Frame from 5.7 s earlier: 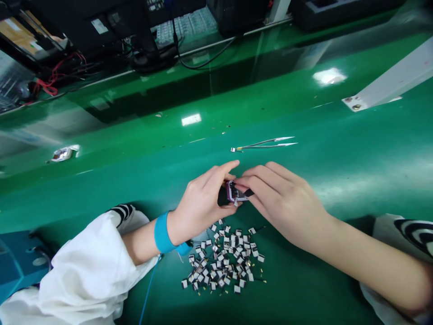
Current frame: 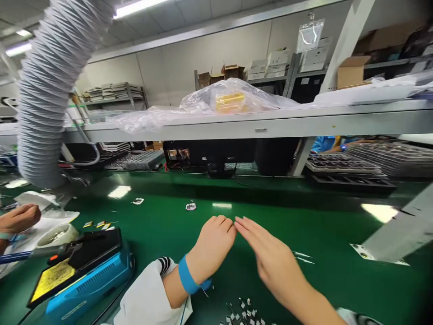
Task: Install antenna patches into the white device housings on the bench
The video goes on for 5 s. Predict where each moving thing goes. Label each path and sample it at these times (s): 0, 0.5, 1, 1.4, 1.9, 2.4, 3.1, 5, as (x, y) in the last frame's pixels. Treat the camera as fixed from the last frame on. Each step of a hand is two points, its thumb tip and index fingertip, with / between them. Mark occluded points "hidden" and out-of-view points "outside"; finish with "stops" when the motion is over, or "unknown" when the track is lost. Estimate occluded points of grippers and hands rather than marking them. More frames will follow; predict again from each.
black pressing stick: hidden hidden (273, 256) (266, 261) (263, 260) (259, 255) (236, 248) hidden
left hand: (227, 230)/(230, 234) (240, 232)/(250, 216) (268, 277)/(262, 252) (261, 266)/(268, 262) (261, 263)/(262, 263) (255, 258)/(257, 257) (239, 252)/(243, 241) (231, 246)/(241, 235)
right hand: (258, 250)/(234, 231) (230, 264)/(211, 248) (276, 215)/(245, 196) (264, 224)/(239, 202) (257, 226)/(232, 205) (254, 226)/(238, 209) (244, 253)/(243, 263) unknown

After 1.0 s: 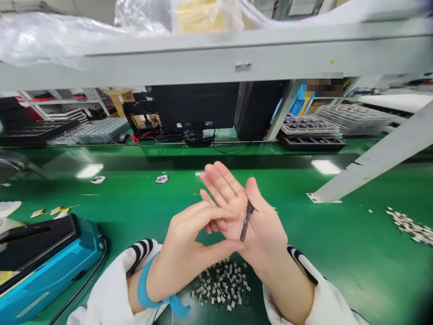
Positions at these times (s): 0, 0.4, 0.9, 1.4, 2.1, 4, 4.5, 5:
black pressing stick: (246, 222) (239, 230) (236, 228) (232, 225) (205, 223) hidden hidden (246, 217)
left hand: (241, 243)/(236, 220) (233, 234)/(241, 231) (233, 232)/(235, 230) (227, 228)/(229, 226) (209, 227)/(213, 215) (199, 223)/(212, 207) (197, 225)/(214, 223) (204, 219)/(211, 202)
right hand: (252, 178)/(218, 161) (239, 190)/(210, 168) (232, 192)/(202, 173) (229, 193)/(209, 178) (214, 227)/(214, 237) unknown

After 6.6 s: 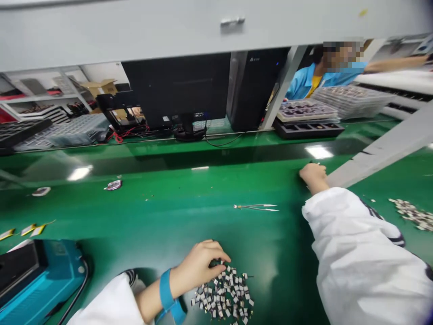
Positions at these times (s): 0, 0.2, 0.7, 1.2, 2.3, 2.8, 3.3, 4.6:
black pressing stick: hidden (303, 163) (240, 220) (246, 223) (248, 222) stops
white device housing: hidden (294, 167) (233, 227) stops
small square antenna patch: hidden hidden (212, 241) (205, 232) hidden hidden hidden hidden
left hand: (224, 266)/(232, 263) (224, 258)/(229, 253) (215, 245)/(220, 239) (204, 237)/(209, 231) (232, 232)/(235, 232) stops

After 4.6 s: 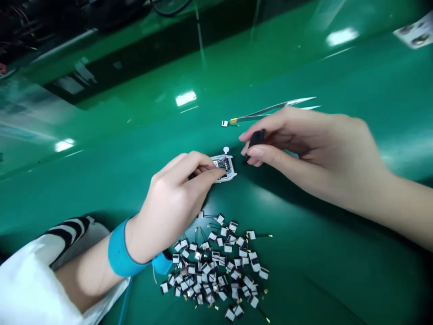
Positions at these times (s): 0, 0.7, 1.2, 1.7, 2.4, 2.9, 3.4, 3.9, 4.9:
black pressing stick: (255, 142) (243, 167) (237, 171) (241, 167) (284, 127) hidden hidden hidden hidden
white device housing: (223, 168) (218, 172) (217, 176) (217, 175) (223, 195) (217, 188) (222, 203) (214, 195) (212, 185)
left hand: (217, 178)/(226, 175) (218, 177)/(220, 178) (214, 175)/(218, 179) (215, 177)/(219, 181) (202, 180)/(220, 151) (224, 194)/(229, 138) (230, 205)/(229, 139) (231, 200)/(211, 146) (232, 193)/(211, 154)
right hand: (251, 155)/(246, 145) (240, 170)/(242, 177) (235, 173)/(245, 182) (236, 172)/(255, 184) (262, 134)/(264, 135) (225, 177)/(228, 177) (221, 178)/(229, 177) (224, 168)/(220, 169) (214, 166)/(220, 164)

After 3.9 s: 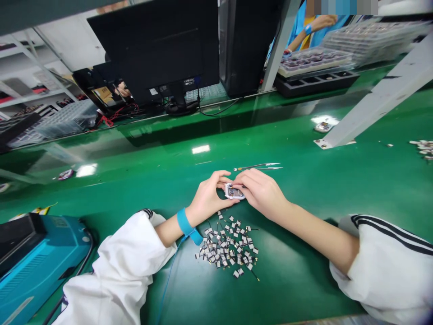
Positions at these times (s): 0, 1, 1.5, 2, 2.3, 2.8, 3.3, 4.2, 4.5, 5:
white device housing: (234, 191) (232, 192) (218, 171) (191, 154) stops
white device housing: (323, 127) (323, 127) (323, 127) (307, 128) (295, 125) (249, 188) stops
left hand: (240, 203)/(232, 176) (240, 203)/(230, 181) (223, 178)/(213, 162) (236, 172)/(240, 171) (232, 172)/(235, 171) (239, 191)/(245, 190) (246, 196)/(250, 195) stops
right hand: (237, 185)/(235, 187) (232, 186)/(234, 187) (255, 153)/(241, 154) (292, 125)/(298, 126) (285, 133)/(288, 129) (245, 185)/(235, 183) (253, 198)/(245, 176) (254, 196)/(246, 181) (254, 199)/(246, 181) (258, 188)/(252, 179)

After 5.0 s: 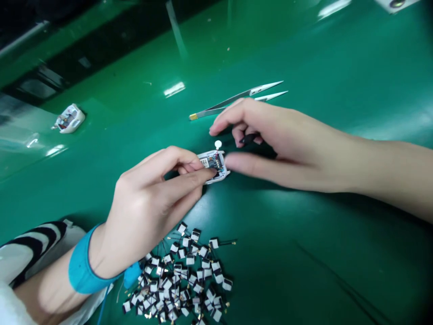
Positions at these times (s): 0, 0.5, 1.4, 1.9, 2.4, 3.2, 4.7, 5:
black pressing stick: (249, 138) (260, 128) (228, 167) (231, 171) (231, 153) hidden hidden hidden
white device housing: (212, 166) (203, 169) (202, 172) (200, 172) (194, 174) (195, 208) hidden hidden
left hand: (208, 185)/(218, 178) (204, 183)/(215, 178) (202, 183)/(212, 180) (203, 181)/(210, 181) (205, 184)/(211, 175) (212, 206)/(220, 127) (204, 179)/(180, 124) (201, 177)/(180, 128)
right hand: (228, 160)/(215, 138) (236, 148)/(233, 134) (220, 177)/(233, 170) (220, 176)/(244, 185) (224, 161)/(236, 162) (227, 179)/(224, 181) (188, 140)/(192, 146) (192, 149)/(196, 155)

